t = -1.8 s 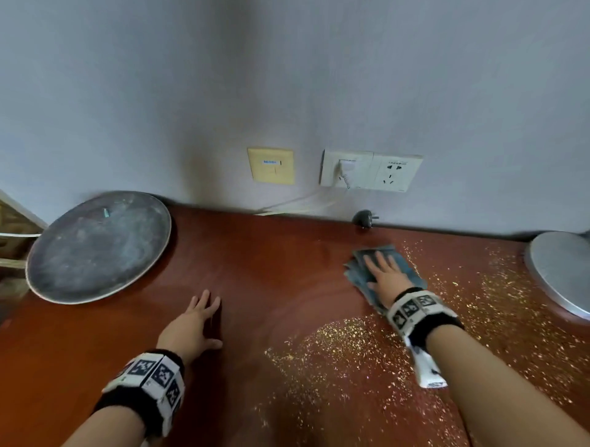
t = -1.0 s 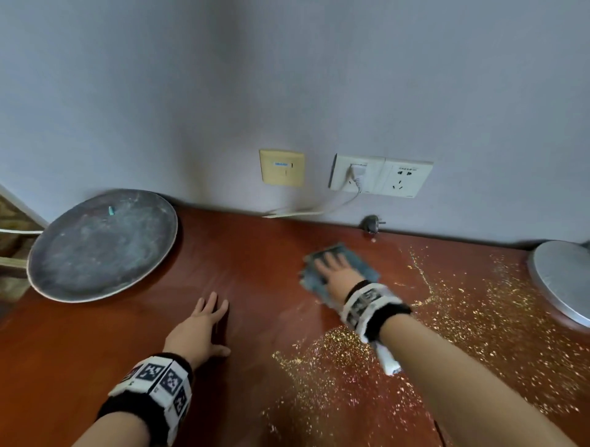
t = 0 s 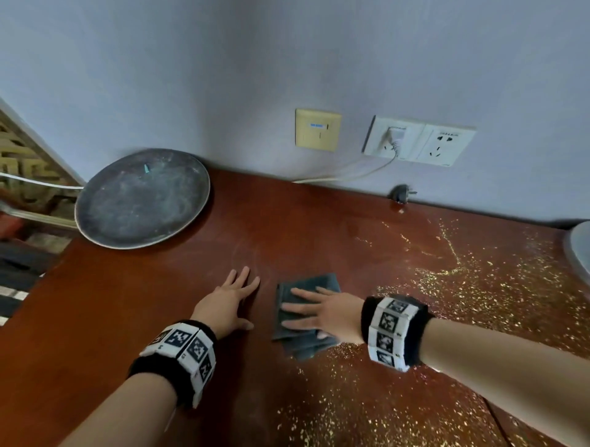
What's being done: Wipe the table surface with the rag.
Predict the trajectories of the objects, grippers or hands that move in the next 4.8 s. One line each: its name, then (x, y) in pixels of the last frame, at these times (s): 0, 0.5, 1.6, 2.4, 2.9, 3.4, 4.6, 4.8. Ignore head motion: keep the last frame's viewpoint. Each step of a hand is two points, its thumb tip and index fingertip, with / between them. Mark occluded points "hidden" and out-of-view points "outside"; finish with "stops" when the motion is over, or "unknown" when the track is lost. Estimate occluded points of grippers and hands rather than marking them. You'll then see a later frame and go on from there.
gray-blue rag: (308, 314) (314, 299) (295, 341) outside outside outside outside outside
left hand: (252, 324)/(260, 272) (254, 324)/(261, 272) (238, 424)/(247, 345) outside/(256, 400) outside/(281, 440) outside (154, 421)/(147, 368) (122, 409)/(125, 358)
right hand: (316, 331)/(282, 315) (318, 316)/(290, 290) (296, 360)/(269, 332) (409, 428)/(374, 387) outside outside outside/(260, 432) outside

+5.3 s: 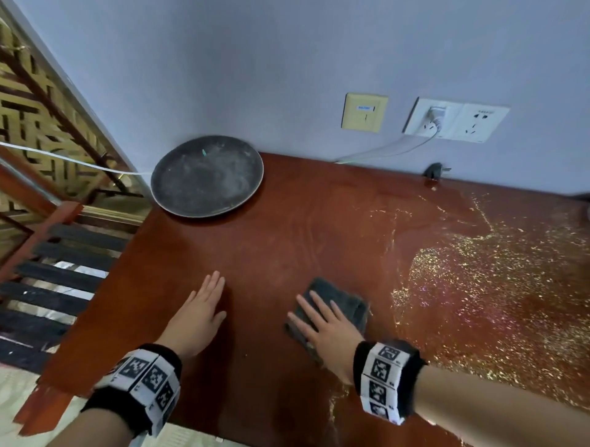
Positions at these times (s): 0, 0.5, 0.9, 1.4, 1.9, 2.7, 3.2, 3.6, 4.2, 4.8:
gray-blue rag: (329, 316) (333, 297) (307, 394) (353, 345) (352, 349) (358, 259) (363, 227) (410, 209) (428, 213) (393, 231)
left hand: (226, 306)/(223, 269) (246, 287)/(246, 253) (280, 328)/(291, 282) (273, 331)/(293, 282) (316, 294)/(323, 248) (301, 230)/(315, 196) (321, 215)/(328, 185) (369, 228)/(363, 189) (370, 230)/(366, 190) (359, 241)/(363, 196)
right hand: (309, 341)/(289, 306) (320, 324)/(294, 288) (298, 437)/(281, 377) (356, 381)/(322, 351) (366, 395)/(332, 351) (354, 278)/(332, 256) (354, 241)/(341, 218) (395, 219)/(394, 194) (417, 226)/(411, 199) (389, 251)/(375, 219)

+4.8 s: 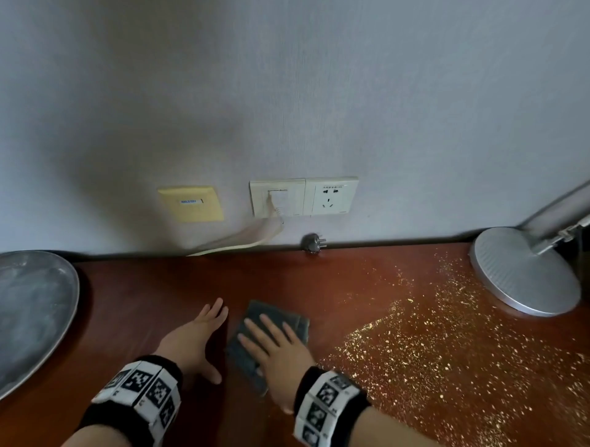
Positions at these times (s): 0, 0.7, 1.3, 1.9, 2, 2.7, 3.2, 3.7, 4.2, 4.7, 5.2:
gray-blue rag: (266, 344) (262, 366) (324, 331) (365, 358) (357, 364) (332, 418) (353, 374) (314, 430) (320, 439) outside outside
left hand: (222, 375)/(227, 298) (218, 409)/(221, 319) (210, 425)/(213, 335) (200, 442)/(208, 344) (200, 442)/(208, 345) (200, 440)/(208, 344) (205, 445)/(206, 356) outside/(206, 376) outside/(200, 442) outside outside
right hand: (264, 377)/(242, 332) (252, 401)/(237, 350) (305, 357)/(298, 314) (340, 387)/(332, 332) (331, 398)/(322, 338) (331, 433)/(325, 381) (347, 393)/(341, 342) outside/(305, 391) outside/(303, 402) outside outside

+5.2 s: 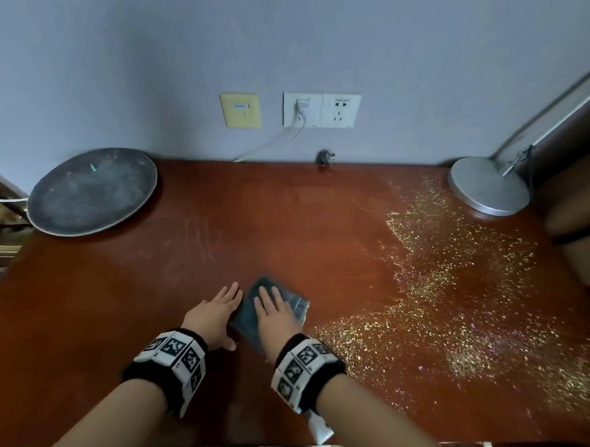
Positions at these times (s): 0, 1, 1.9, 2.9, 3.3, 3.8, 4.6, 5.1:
gray-blue rag: (268, 312) (307, 330) (374, 351) (360, 391) (438, 388) (465, 345) (407, 273) (426, 235)
left hand: (233, 344)/(242, 285) (249, 366)/(256, 295) (250, 366)/(259, 295) (259, 371)/(272, 296) (277, 359)/(280, 291) (335, 305)/(325, 252) (336, 279)/(326, 228) (340, 246)/(326, 201)
right hand: (265, 327)/(259, 292) (300, 359)/(297, 300) (372, 354)/(369, 314) (357, 433)/(353, 376) (436, 399)/(432, 351) (435, 368)/(453, 306) (407, 293)/(392, 265) (416, 234)/(414, 209)

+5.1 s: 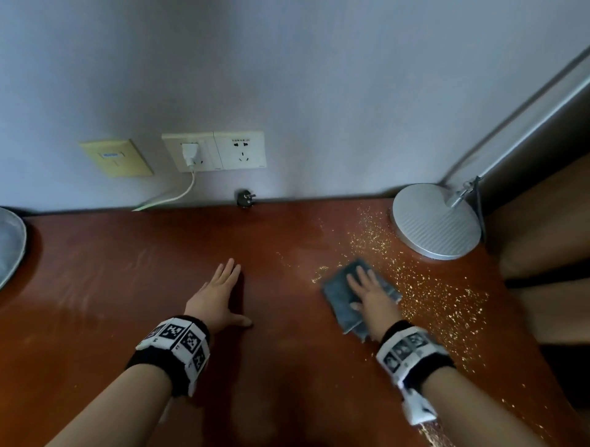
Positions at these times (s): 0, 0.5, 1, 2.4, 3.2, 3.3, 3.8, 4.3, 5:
gray-blue rag: (360, 297) (346, 274) (324, 252) (362, 216) (369, 237) (357, 253) (392, 283) (440, 288) (393, 290)
left hand: (252, 323)/(239, 261) (251, 306)/(247, 247) (248, 302)/(227, 239) (244, 292)/(232, 225) (242, 294)/(232, 227) (244, 292)/(235, 228) (275, 302)/(272, 241) (277, 307)/(276, 249) (291, 328)/(290, 266)
right hand: (348, 296)/(346, 262) (338, 274)/(336, 245) (318, 254)/(315, 227) (356, 217)/(361, 196) (357, 246)/(366, 218) (343, 260)/(350, 230) (379, 285)/(391, 256) (424, 286)/(436, 263) (386, 297)/(384, 264)

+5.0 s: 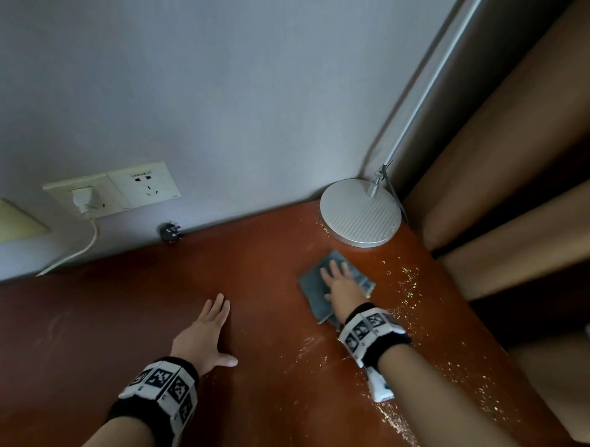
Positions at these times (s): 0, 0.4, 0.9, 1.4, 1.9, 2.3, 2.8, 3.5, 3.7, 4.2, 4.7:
gray-blue rag: (336, 287) (283, 278) (287, 217) (300, 247) (292, 227) (300, 212) (297, 218) (301, 223) (307, 238) (315, 239) (307, 242)
left hand: (240, 355)/(228, 291) (250, 324)/(237, 271) (257, 306)/(238, 253) (260, 288)/(244, 243) (281, 261)/(262, 220) (283, 265)/(266, 227) (282, 267)/(266, 230) (259, 274)/(259, 247) (259, 279)/(257, 250) (284, 271)/(279, 234) (258, 284)/(254, 250)
right hand: (330, 295)/(323, 264) (279, 283)/(278, 258) (284, 212)/(291, 199) (295, 241)/(308, 232) (298, 233)/(297, 202) (300, 220)/(305, 213) (301, 223)/(303, 221) (312, 223)/(290, 214) (323, 243)/(296, 230) (328, 255)/(310, 229) (324, 251)/(296, 235)

